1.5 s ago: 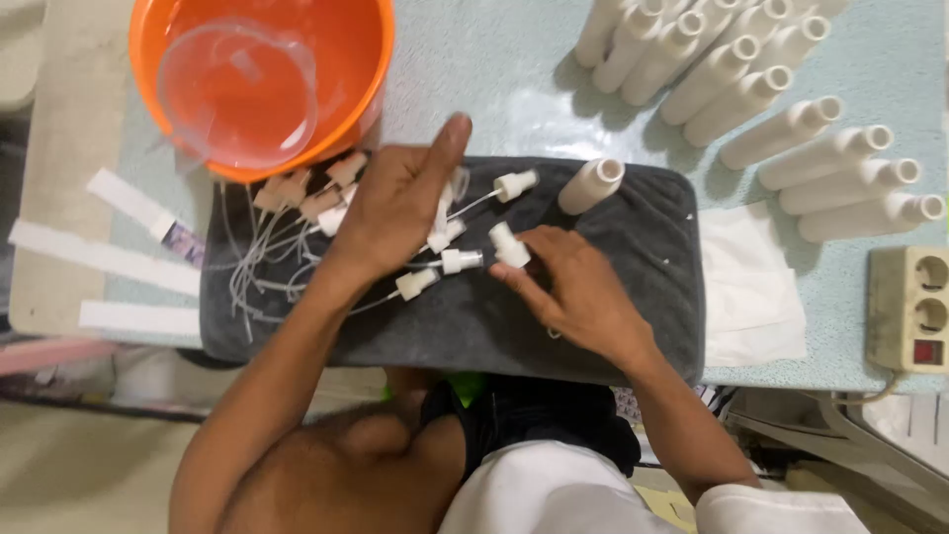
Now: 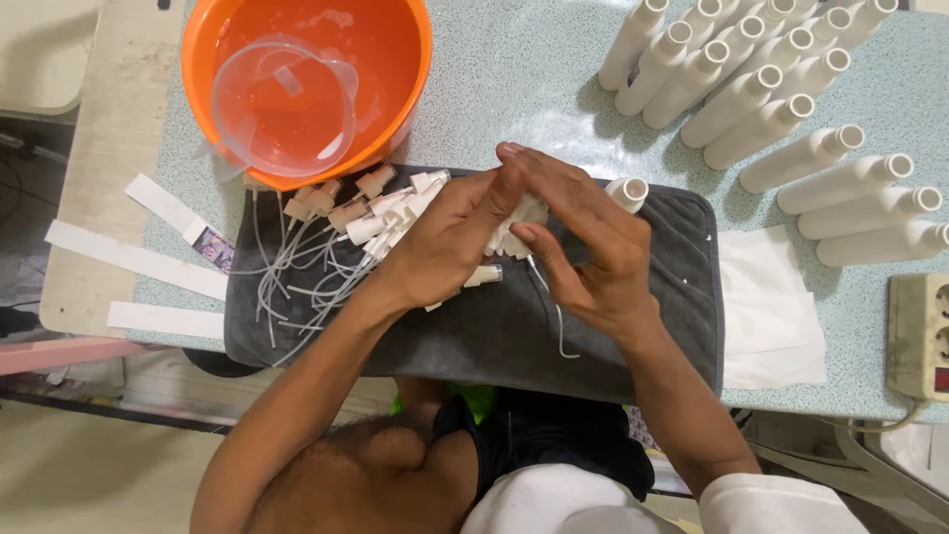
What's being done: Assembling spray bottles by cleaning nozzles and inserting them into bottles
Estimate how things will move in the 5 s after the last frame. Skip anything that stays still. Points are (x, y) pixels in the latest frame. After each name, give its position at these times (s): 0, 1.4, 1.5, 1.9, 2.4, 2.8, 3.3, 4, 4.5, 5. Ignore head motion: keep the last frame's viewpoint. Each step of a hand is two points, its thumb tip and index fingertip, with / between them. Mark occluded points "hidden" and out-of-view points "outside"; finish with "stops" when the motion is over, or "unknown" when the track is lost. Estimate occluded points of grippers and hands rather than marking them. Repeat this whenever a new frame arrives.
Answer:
crumpled white tissue: (519, 223) (499, 217) (503, 216) (491, 222) (506, 209) (519, 219) (518, 231) (529, 217) (527, 213) (523, 220)
small clear nozzle cap: hidden hidden hidden (536, 226) (538, 206) (543, 221) hidden hidden hidden hidden
left hand: (516, 171)/(513, 225) (502, 226)/(508, 197) (505, 223)/(514, 216) (519, 221)/(499, 214) (503, 212)/(509, 203) (504, 224)/(509, 214) (512, 239)/(499, 235) (518, 228)/(509, 231) (517, 216)/(511, 219) (514, 222)/(506, 222)
right hand: (517, 221)/(516, 162) (500, 246)/(516, 201) (504, 246)/(523, 198) (506, 248)/(518, 208) (529, 218)/(544, 167) (520, 234)/(509, 195) (517, 250)/(536, 189) (539, 224)/(522, 213) (538, 220)/(517, 201) (525, 228)/(510, 208)

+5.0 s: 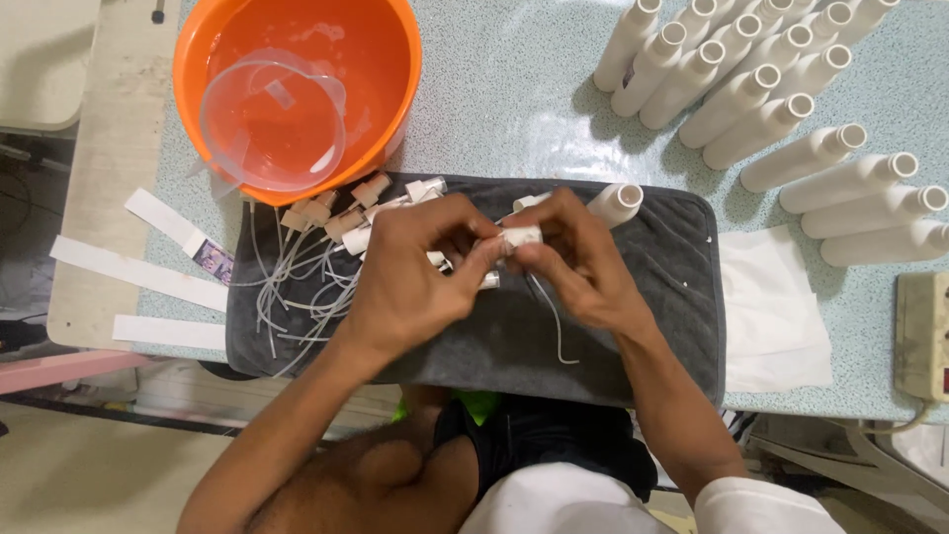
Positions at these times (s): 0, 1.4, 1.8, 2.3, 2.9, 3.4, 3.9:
crumpled white tissue: (517, 239) (524, 213) (532, 210) (521, 197) (534, 203) stops
left hand: (508, 241)/(500, 240) (509, 241)/(534, 201) (499, 232)/(534, 207) (501, 224)/(530, 194) (525, 225)/(539, 196) (526, 233)/(536, 207) (523, 234)/(534, 216)
right hand: (520, 246)/(505, 225) (508, 247)/(533, 220) (516, 253)/(530, 223) (522, 228)/(519, 193) (550, 225)/(524, 181) (541, 219)/(512, 154) (543, 237)/(542, 135)

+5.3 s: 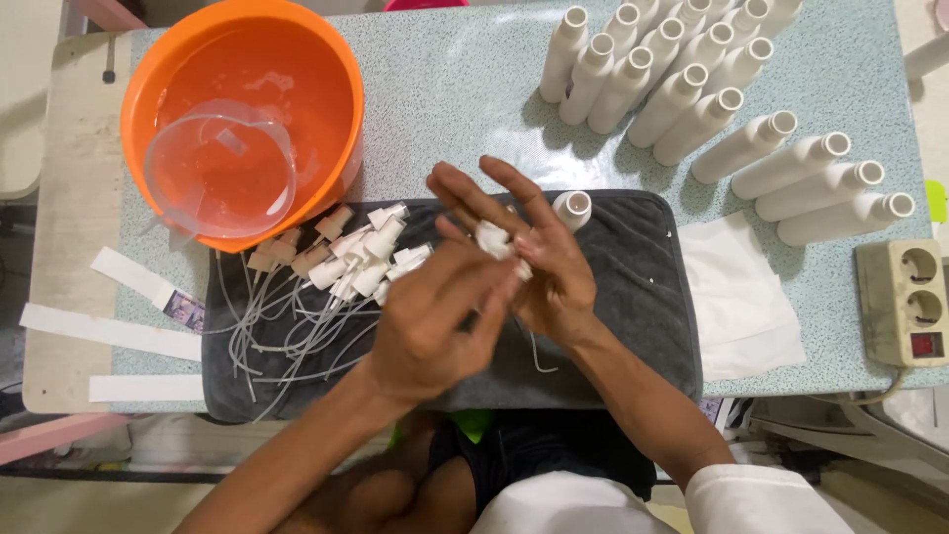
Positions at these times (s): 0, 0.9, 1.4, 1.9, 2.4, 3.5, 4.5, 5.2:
white spray nozzle with dip tube: (534, 347) (534, 347) (534, 347) (534, 347) (534, 347) (481, 269) (501, 318) (486, 336)
crumpled white tissue: (497, 243) (474, 231) (417, 217) (436, 227) (430, 224) (434, 241) (495, 288) (485, 309)
left hand: (509, 276)/(512, 270) (474, 245)/(482, 236) (408, 236)/(412, 229) (429, 242)/(434, 241) (425, 240)/(431, 233) (414, 244)/(428, 239) (495, 324)/(508, 273) (483, 292)/(451, 323)
right hand: (518, 241)/(483, 162) (484, 255)/(472, 166) (665, 238)/(649, 223) (626, 255)/(658, 187) (663, 280)/(664, 205) (477, 275)/(497, 256) (502, 324)/(511, 289) (487, 342)/(501, 311)

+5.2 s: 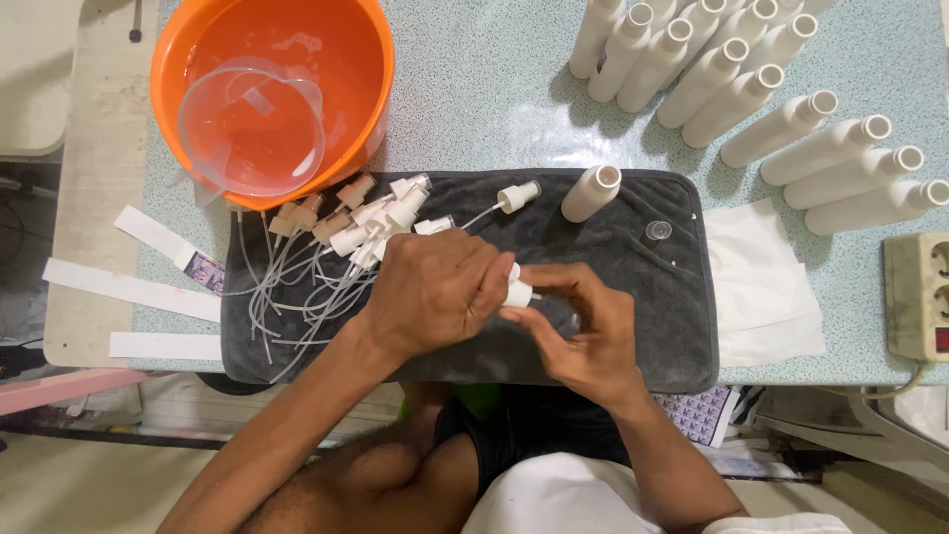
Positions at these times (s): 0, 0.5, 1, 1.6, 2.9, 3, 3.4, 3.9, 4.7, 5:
white spray nozzle with dip tube: (517, 294) (525, 251) (505, 257) (508, 256) (506, 189) (501, 189) (494, 188) (497, 183) (499, 179) (490, 189)
crumpled white tissue: (512, 273) (480, 226) (505, 230) (507, 223) (473, 209) (481, 207) (473, 210) (482, 231) (462, 226) (470, 231)
left hand: (512, 255)/(477, 287) (461, 218)/(491, 212) (501, 217)/(521, 216) (503, 225)/(531, 186) (470, 216)/(458, 207) (480, 218)/(471, 210) (478, 212)/(467, 193) (480, 219)/(486, 212) (462, 207)/(467, 196) (466, 212)/(467, 205)
right hand: (510, 310)/(525, 278) (547, 254)/(531, 242) (522, 257)/(508, 246) (501, 272)/(536, 247) (536, 193)/(494, 185) (529, 192)/(476, 177) (526, 193)/(480, 169) (525, 186)/(481, 169) (529, 185)/(486, 170) (521, 193)/(480, 169)

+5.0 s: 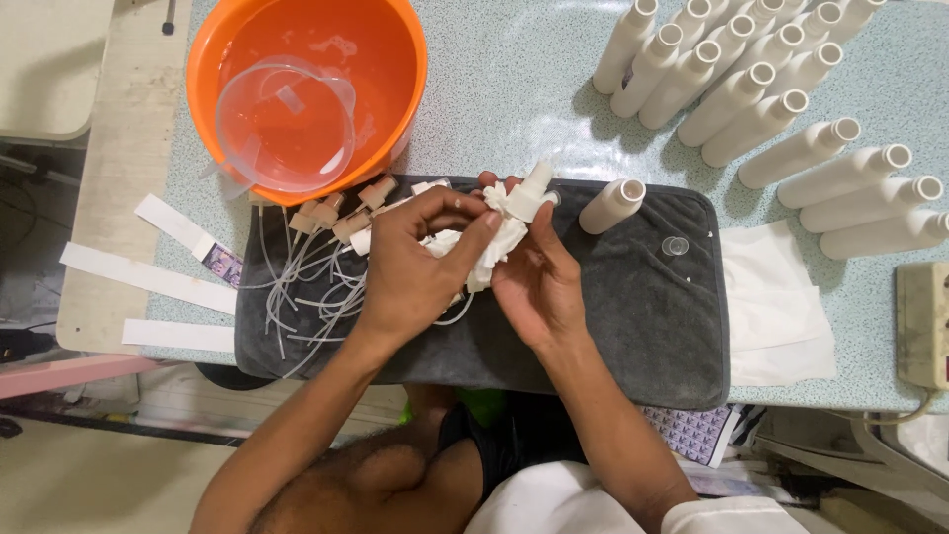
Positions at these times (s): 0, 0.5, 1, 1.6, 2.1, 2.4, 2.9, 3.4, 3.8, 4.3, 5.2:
white spray nozzle with dip tube: (526, 197) (540, 188) (536, 194) (513, 193) (526, 167) (555, 140) (609, 113) (677, 85) (529, 171) (511, 178) (715, 70)
crumpled white tissue: (498, 237) (521, 226) (515, 221) (484, 235) (498, 251) (497, 259) (499, 274) (490, 272) (489, 218) (500, 242) (491, 275)
left hand: (496, 218)/(496, 212) (516, 246)/(510, 207) (524, 230)/(510, 191) (493, 213)/(497, 208) (497, 228)/(502, 237) (496, 243)/(501, 251) (500, 260)/(505, 266) (492, 265)/(488, 260) (489, 215)/(488, 191) (502, 237)/(504, 252) (490, 271)/(488, 274)
right hand: (547, 203)/(506, 178) (562, 193)/(508, 171) (551, 209)/(507, 193) (508, 202)/(496, 178) (533, 176)/(511, 158) (568, 149)/(537, 131) (619, 120)/(587, 102) (687, 99)/(654, 77) (540, 183)/(506, 172) (524, 179)/(495, 165) (745, 86)/(680, 67)

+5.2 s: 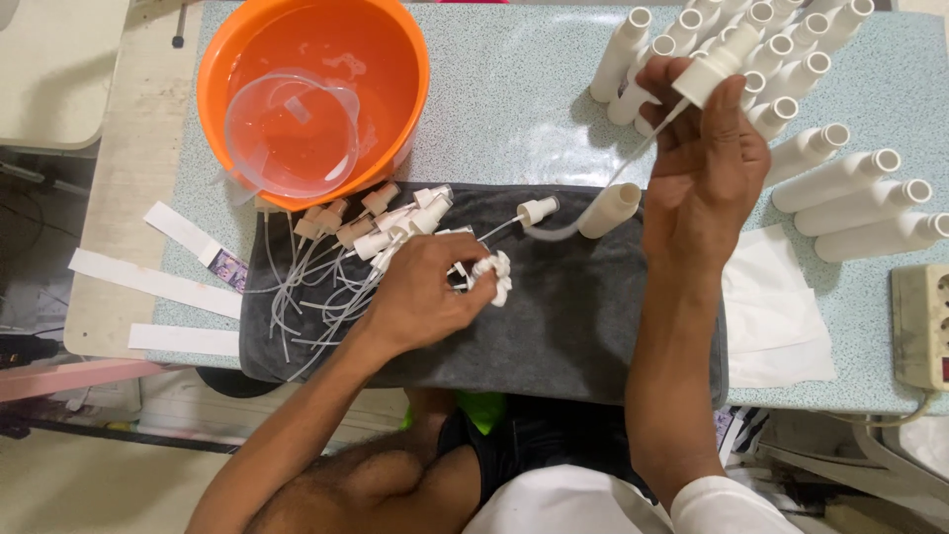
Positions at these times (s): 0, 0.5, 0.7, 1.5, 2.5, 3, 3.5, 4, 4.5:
white spray nozzle with dip tube: (706, 76) (565, 166) (530, 192) (548, 240) (634, 229) (617, 145) (614, 165) (604, 176) (638, 173)
crumpled white tissue: (494, 276) (470, 205) (484, 214) (455, 211) (551, 213) (533, 184) (553, 211) (553, 218) (588, 213)
left hand: (493, 272)/(491, 275) (468, 208)/(462, 194) (485, 212)/(482, 196) (454, 210)/(459, 199) (635, 263)/(650, 190) (637, 172)/(612, 127) (629, 176)/(611, 139) (615, 183)/(598, 149) (642, 184)/(642, 153)
right hand: (735, 90)/(673, 73) (588, 164)/(531, 168) (558, 192)/(509, 193) (535, 256)/(539, 221) (661, 217)/(594, 233) (746, 125)/(683, 135) (709, 159)/(669, 142) (645, 208)/(629, 153) (610, 225)/(609, 158)

